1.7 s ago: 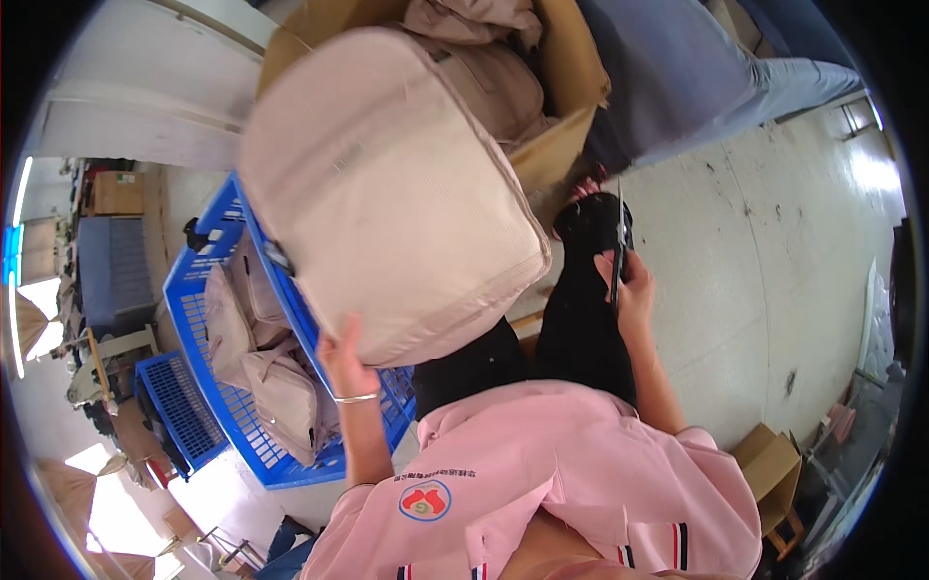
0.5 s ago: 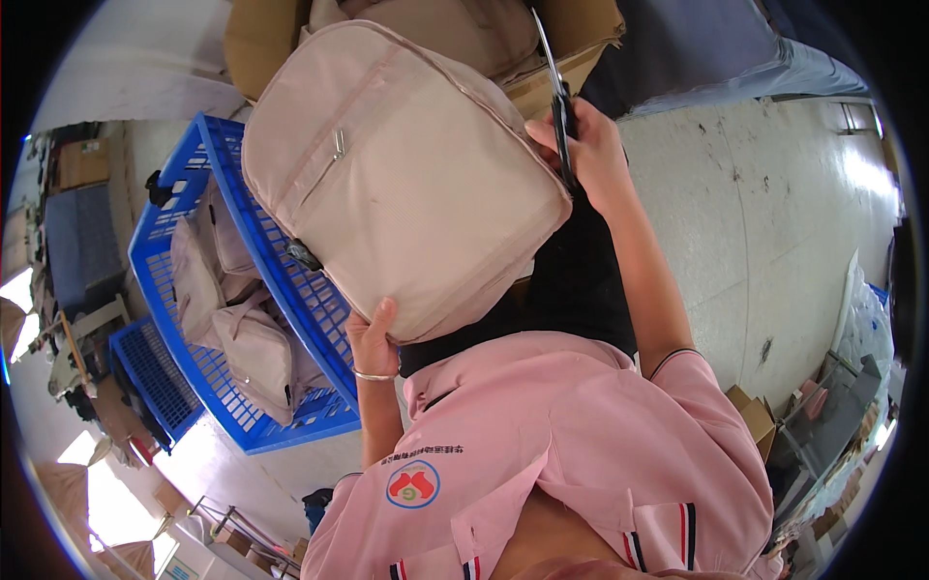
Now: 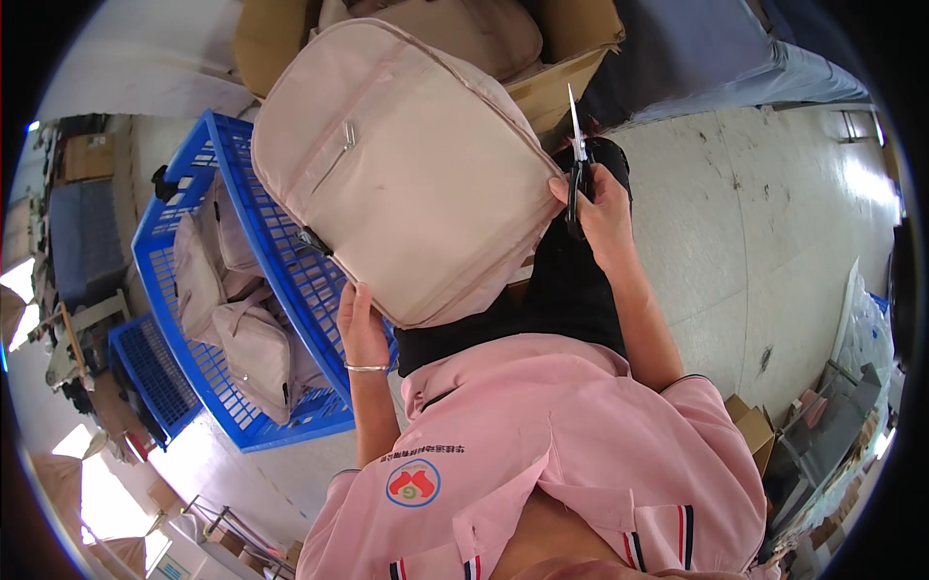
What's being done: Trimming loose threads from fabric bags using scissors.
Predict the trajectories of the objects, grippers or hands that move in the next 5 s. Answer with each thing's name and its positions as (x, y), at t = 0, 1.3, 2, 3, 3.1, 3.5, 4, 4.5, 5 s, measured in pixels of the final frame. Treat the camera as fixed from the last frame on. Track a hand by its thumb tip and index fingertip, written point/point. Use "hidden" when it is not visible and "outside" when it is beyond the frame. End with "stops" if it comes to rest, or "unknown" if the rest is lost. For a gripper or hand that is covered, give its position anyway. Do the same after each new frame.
black-handled scissors: (579, 159) (497, 316) (562, 222) (601, 173) (616, 157) (546, 157) (525, 151) (560, 171) (580, 177)
pale pink fabric backpack: (406, 174) (416, 198) (400, 155) (430, 214) (433, 214) (430, 218) (433, 220) (425, 190) (432, 187)
left hand: (363, 285)/(366, 266) (377, 119)/(384, 102) (301, 265)/(312, 254) (394, 78)/(383, 80) (397, 79)/(385, 78) (384, 88)/(375, 88) (385, 92)/(378, 95) (304, 122)/(283, 105) (376, 253)/(377, 240)
right hand: (551, 182)/(574, 193) (526, 294)/(533, 295) (552, 242)/(564, 234) (580, 195)/(583, 191) (594, 182)/(599, 179) (542, 200)/(578, 162) (522, 187)/(561, 168) (547, 190)/(582, 192) (562, 192)/(574, 214)

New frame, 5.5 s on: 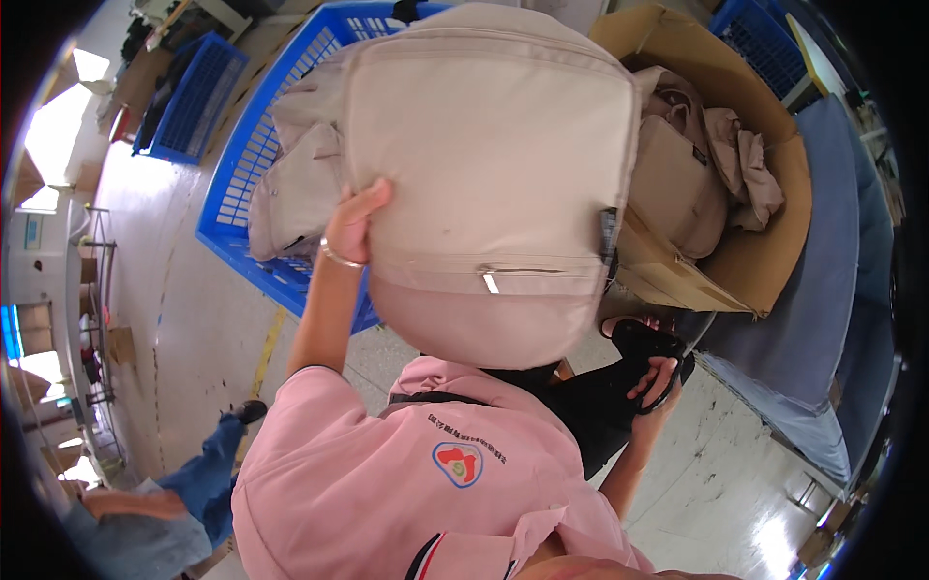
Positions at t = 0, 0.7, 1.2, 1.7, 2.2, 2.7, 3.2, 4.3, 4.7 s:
black-handled scissors: (682, 360) (694, 242) (684, 239) (709, 297) (695, 332) (665, 351) (656, 357) (656, 380) (661, 363)
pale pink fabric backpack: (486, 188) (496, 186) (506, 197) (486, 192) (409, 172) (500, 283) stops
pale pink fabric backpack: (740, 167) (740, 167) (740, 167) (740, 167) (740, 167) (740, 167) (740, 167) (761, 173) (705, 132)
left hand: (385, 187)/(395, 170) (346, 195)/(385, 171) (368, 187)/(392, 162) (378, 96)/(397, 88) (288, 98)/(292, 89) (242, 195)/(241, 180) (634, 135)/(643, 122) (744, 147)/(747, 125) (670, 89)/(649, 78)
right hand: (670, 357)/(649, 360) (660, 258)/(702, 264) (664, 267)/(688, 265) (695, 296)/(681, 298) (681, 331)/(666, 333) (649, 358)/(644, 361) (638, 362)/(664, 373) (640, 372)/(662, 382) (644, 363)/(664, 375)

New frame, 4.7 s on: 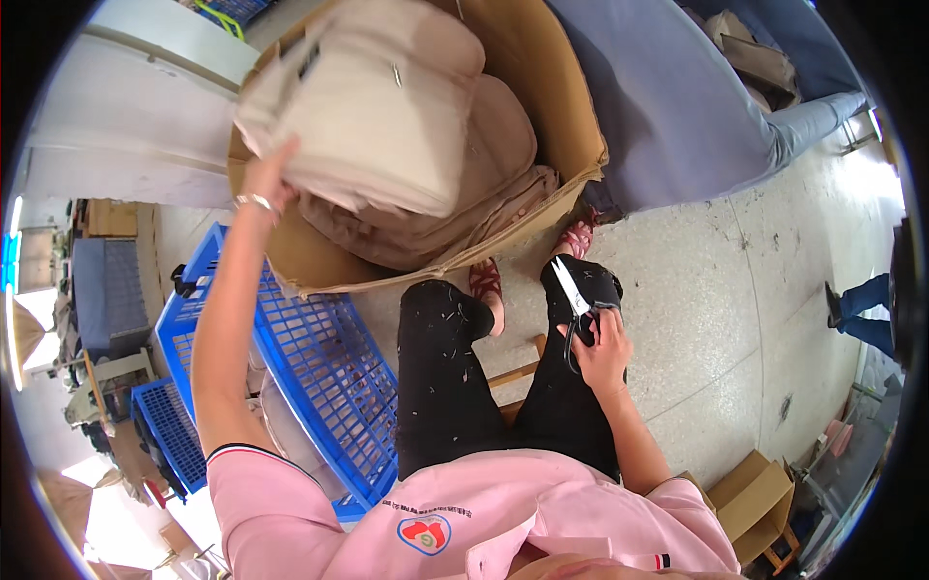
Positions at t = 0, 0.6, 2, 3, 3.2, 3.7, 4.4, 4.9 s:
black-handled scissors: (581, 310) (596, 297) (584, 344) (590, 367) (577, 349) (573, 341) (582, 338) (579, 316)
pale pink fabric backpack: (370, 109) (363, 153) (449, 345) (455, 354) (455, 354) (456, 350) (453, 316) (450, 317)
left hand: (303, 140)/(296, 145) (248, 201)/(271, 209) (477, 276)/(471, 263) (510, 290)/(507, 284) (509, 295)/(508, 287) (511, 297)/(513, 288) (394, 396)/(388, 387) (401, 397)/(403, 391)
right hand: (565, 330)/(595, 316) (579, 319)/(593, 312) (570, 358)/(584, 342) (577, 391)/(610, 365) (564, 380)/(603, 354) (552, 375)/(593, 356) (561, 371)/(602, 346) (562, 346)/(592, 339)

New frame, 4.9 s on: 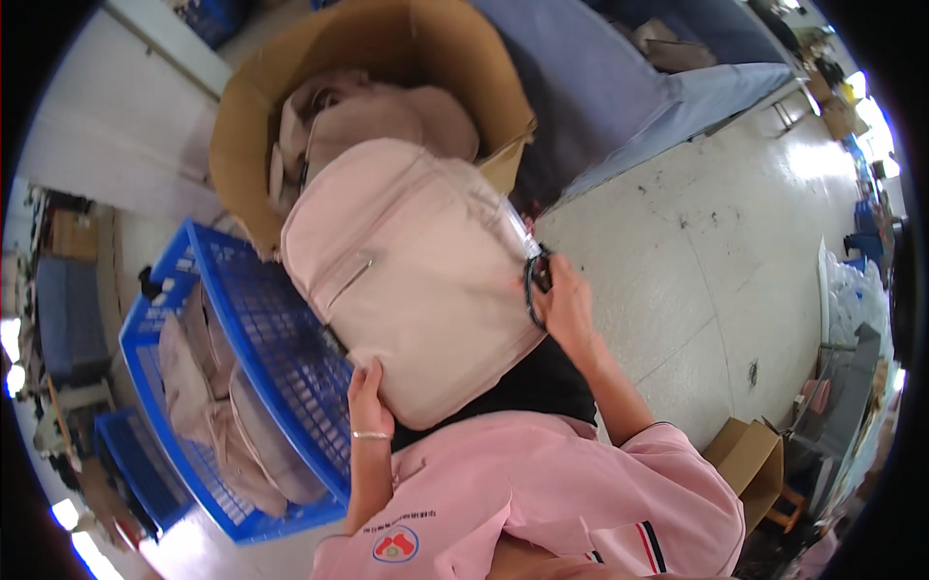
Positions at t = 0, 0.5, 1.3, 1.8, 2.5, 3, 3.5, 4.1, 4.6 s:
black-handled scissors: (533, 254) (571, 271) (539, 222) (464, 226) (458, 216) (519, 243) (548, 255) (549, 259) (544, 265)
pale pink fabric backpack: (414, 283) (315, 268) (403, 305) (405, 306) (410, 307) (280, 288) (193, 342) stops
pale pink fabric backpack: (363, 123) (363, 123) (363, 123) (363, 123) (363, 123) (363, 123) (363, 123) (359, 162) (357, 104)
left hand: (372, 356)/(373, 351) (184, 427)/(173, 396) (332, 203)/(339, 194) (332, 201)/(330, 204) (329, 207)/(328, 213) (134, 385)/(133, 374) (134, 385)/(130, 384) (328, 185)/(306, 178) (292, 134)/(280, 134)
right hand: (521, 282)/(547, 275) (554, 277)/(546, 275) (520, 251)/(528, 239) (468, 266)/(501, 226) (473, 249)/(488, 223) (505, 252)/(514, 265) (534, 271)/(554, 281) (535, 280)/(560, 285) (528, 282)/(553, 284)

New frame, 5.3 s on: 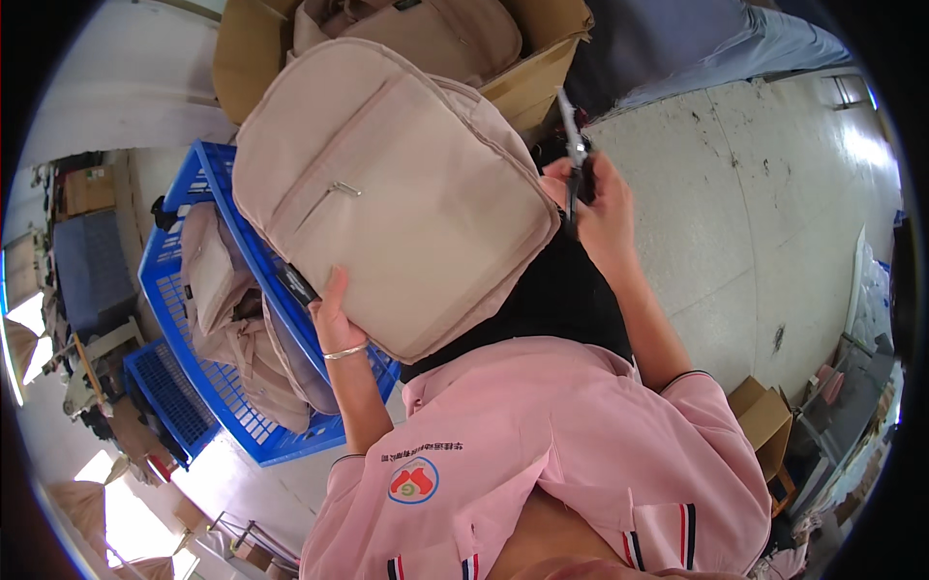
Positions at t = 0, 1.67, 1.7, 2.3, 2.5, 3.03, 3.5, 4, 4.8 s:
black-handled scissors: (578, 157) (519, 183) (519, 182) (515, 186) (515, 189) (511, 174) (510, 169) (564, 144) (493, 186)
pale pink fabric backpack: (395, 196) (393, 208) (393, 207) (392, 208) (390, 207) (392, 205) (392, 207) (393, 212) (375, 205)
left hand: (339, 270)/(341, 259) (345, 273)/(354, 266) (345, 274)/(353, 267) (345, 276)/(353, 269) (343, 277)/(354, 268) (348, 277)/(357, 268) (351, 274)/(353, 264) (343, 308)/(340, 292) (316, 267)/(292, 251)
right hand: (545, 180)/(570, 174) (502, 226)/(543, 194) (502, 226)/(542, 193) (516, 226)/(541, 197) (512, 226)/(541, 201) (499, 211)/(539, 187) (500, 206)/(536, 187) (538, 161)/(572, 185) (483, 231)/(503, 212)

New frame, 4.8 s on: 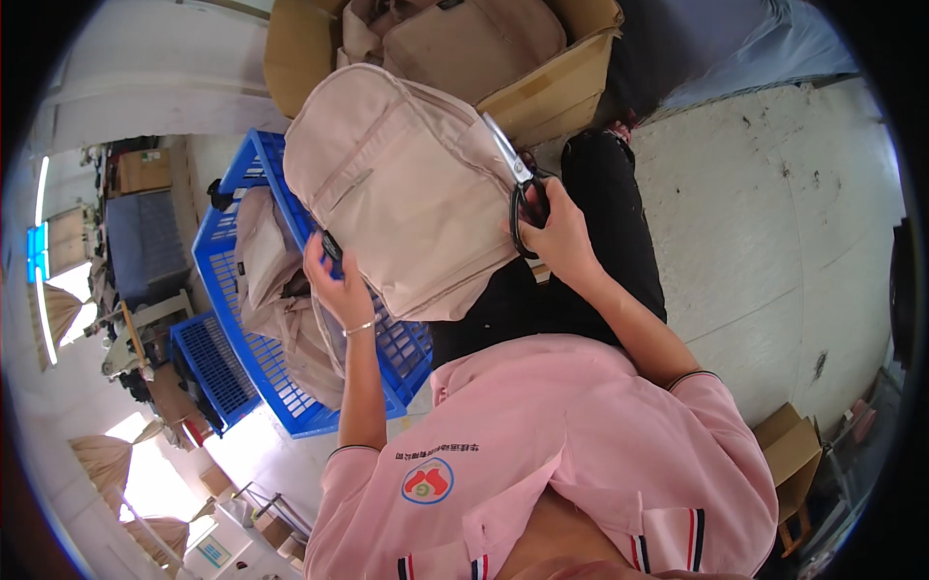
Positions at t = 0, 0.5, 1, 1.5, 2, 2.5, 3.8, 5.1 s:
black-handled scissors: (523, 180) (482, 255) (464, 346) (519, 256) (615, 165) (578, 182) (571, 198) (673, 215)
pale pink fabric backpack: (404, 196) (409, 204) (385, 220) (355, 245) (420, 203) (429, 213) (449, 197) (347, 324)
left hand: (355, 253)/(332, 237) (406, 154)/(415, 146) (341, 225)/(344, 228) (270, 254)/(283, 234) (280, 250)/(274, 234) (328, 234)/(331, 236) (353, 250)/(362, 246) (255, 316)/(244, 298)
right hand: (513, 223)/(533, 205) (510, 263)/(512, 241) (495, 322)/(495, 315) (528, 258)/(531, 224) (571, 194)/(577, 195) (535, 206)/(557, 195) (543, 237)/(593, 229) (623, 219)/(663, 173)

